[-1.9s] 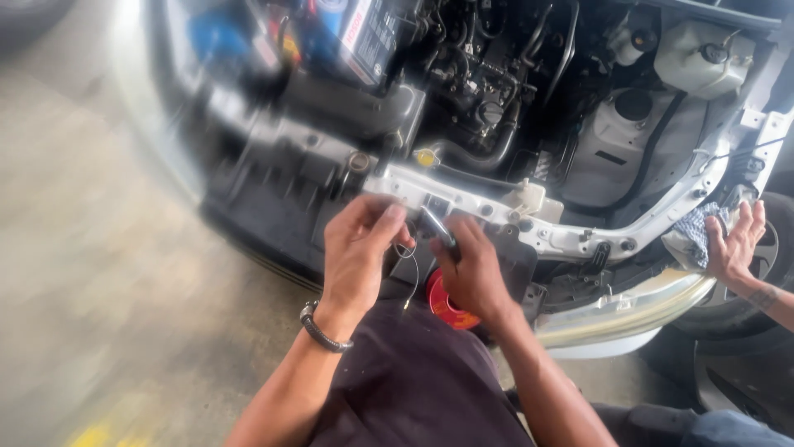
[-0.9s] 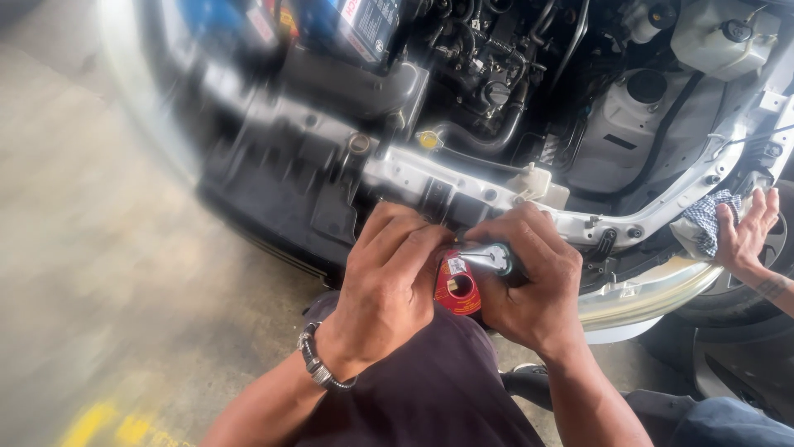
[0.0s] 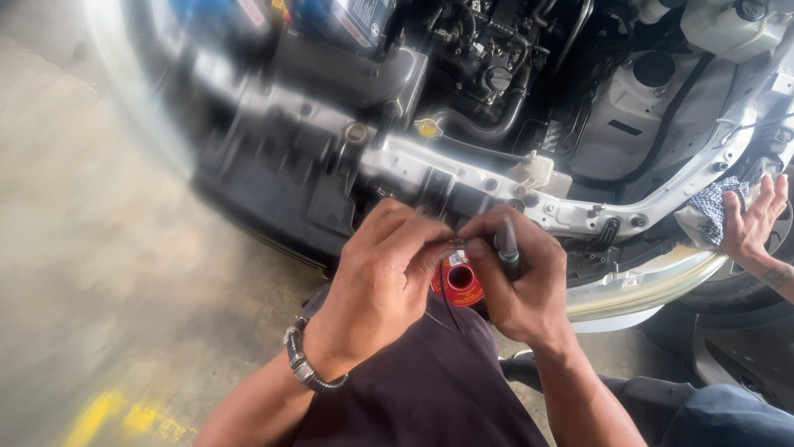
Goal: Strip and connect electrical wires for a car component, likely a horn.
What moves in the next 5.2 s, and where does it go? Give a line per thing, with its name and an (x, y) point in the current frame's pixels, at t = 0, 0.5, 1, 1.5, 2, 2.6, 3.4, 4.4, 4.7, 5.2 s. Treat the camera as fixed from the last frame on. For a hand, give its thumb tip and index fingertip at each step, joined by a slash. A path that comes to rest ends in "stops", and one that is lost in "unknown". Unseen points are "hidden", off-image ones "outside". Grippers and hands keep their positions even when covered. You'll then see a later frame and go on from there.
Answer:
needle-nose pliers with dark green handles: (507, 248) (492, 233) (463, 290) (460, 285) (463, 282) (474, 274) (480, 283) (487, 271) (478, 266) (494, 251)
thin black wire with brass terminal: (447, 261) (442, 265) (440, 230) (442, 233) (452, 246) (448, 233) (450, 240) (460, 236) (458, 229) (422, 215)
left hand: (449, 244)/(446, 234) (444, 248)/(442, 240) (416, 230)/(419, 227) (423, 253)/(428, 244) (433, 264)/(438, 255) (436, 255)/(431, 246) (441, 278)/(433, 266) (440, 280)/(447, 279) (438, 274)/(443, 271) (409, 208)/(405, 204)
right hand: (468, 241)/(466, 233) (466, 239)/(461, 234) (474, 303)/(478, 267) (466, 297)/(473, 255) (470, 282)/(471, 251) (458, 273)/(466, 244) (465, 284)/(465, 256) (499, 264)/(478, 230) (487, 257)/(469, 228) (475, 257)/(473, 219)

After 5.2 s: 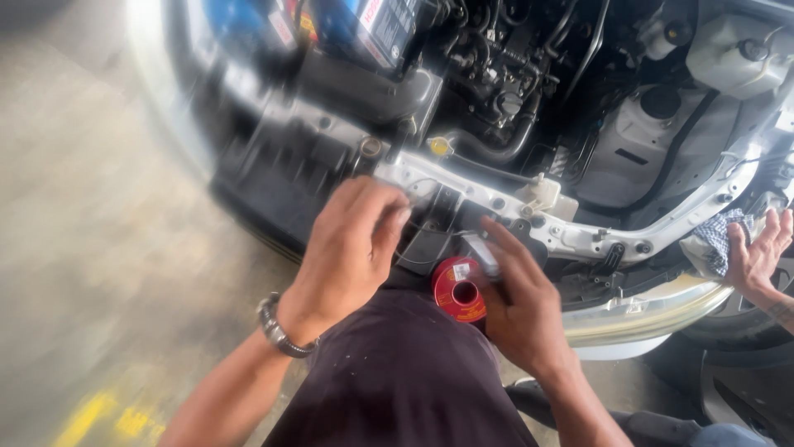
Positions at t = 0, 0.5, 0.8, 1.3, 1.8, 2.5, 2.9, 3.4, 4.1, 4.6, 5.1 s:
needle-nose pliers with dark green handles: (489, 266) (560, 198) (693, 198) outside (710, 296) (578, 248) (587, 234) (688, 171) hidden hidden (552, 281)
thin black wire with brass terminal: (424, 223) (499, 193) (576, 210) (555, 309) (411, 243) (519, 218) (531, 232) (550, 233) (569, 238) (583, 241) (521, 248)
left hand: (412, 216)/(409, 212) (505, 212)/(508, 198) (552, 231)/(547, 201) (336, 329)/(339, 350) (58, 203)/(93, 191) (510, 241)/(522, 227) (513, 254)/(527, 215) (491, 276)/(491, 298) (544, 259)/(520, 257) (554, 257)/(567, 240) (505, 237)/(521, 229)
right hand: (470, 272)/(470, 234) (516, 201)/(520, 196) (674, 184)/(661, 186) outside (719, 269)/(714, 273) (528, 248)/(527, 240) (548, 234)/(538, 214) (656, 161)/(662, 157) (634, 211)/(637, 198) (562, 229)/(553, 232) (535, 274)/(523, 268)

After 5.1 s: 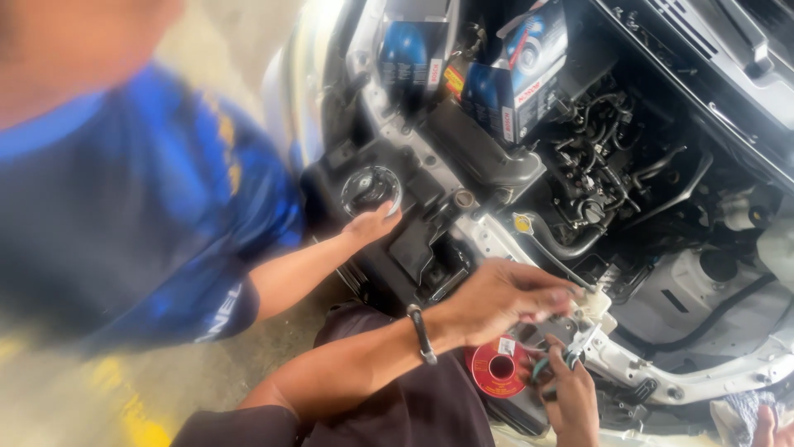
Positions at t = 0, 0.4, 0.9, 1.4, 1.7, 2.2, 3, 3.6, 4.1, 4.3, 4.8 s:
needle-nose pliers with dark green handles: (572, 356) (537, 362) (524, 346) (513, 338) (517, 335) (501, 335) (539, 352) (651, 372) (652, 291) (693, 271) (738, 294)
thin black wire with brass terminal: (571, 310) (507, 278) (511, 289) (497, 318) (500, 315) (489, 316) (465, 255) (598, 283) (656, 237) hidden hidden
left hand: (559, 297)/(572, 294) (509, 288)/(517, 275) (507, 297)/(510, 287) (499, 321)/(502, 311) (494, 320)/(495, 310) (492, 317)/(496, 306) (469, 269)/(471, 259) (637, 207)/(642, 211) (643, 218)/(653, 224) (608, 194)/(616, 197) (703, 216)/(696, 225)
right hand: (556, 345)/(544, 337) (517, 357)/(523, 373) (526, 362)/(493, 363) (519, 348)/(492, 349) (530, 345)/(501, 367) (509, 350)/(469, 355) (533, 350)/(518, 373) (634, 360)/(629, 362) (646, 299)/(661, 291) (682, 281)/(692, 288) (731, 293)/(745, 299)

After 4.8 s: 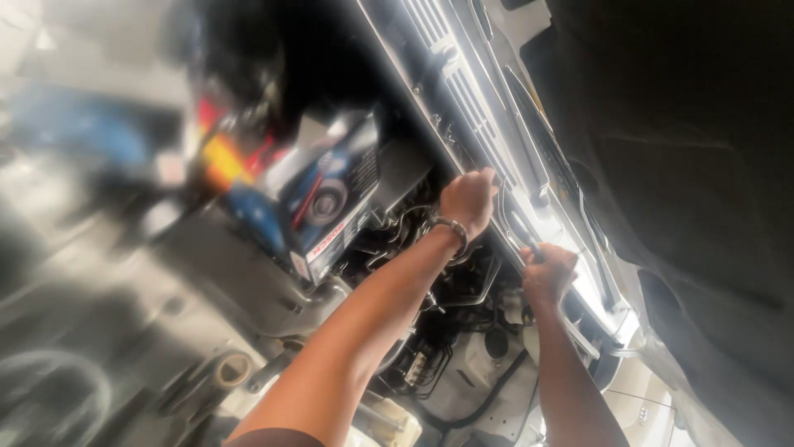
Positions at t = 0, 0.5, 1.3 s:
left hand: (491, 179)/(486, 189) (491, 192)/(489, 192) outside
right hand: (527, 248)/(539, 253) (514, 253)/(531, 231) (423, 283)/(422, 271)

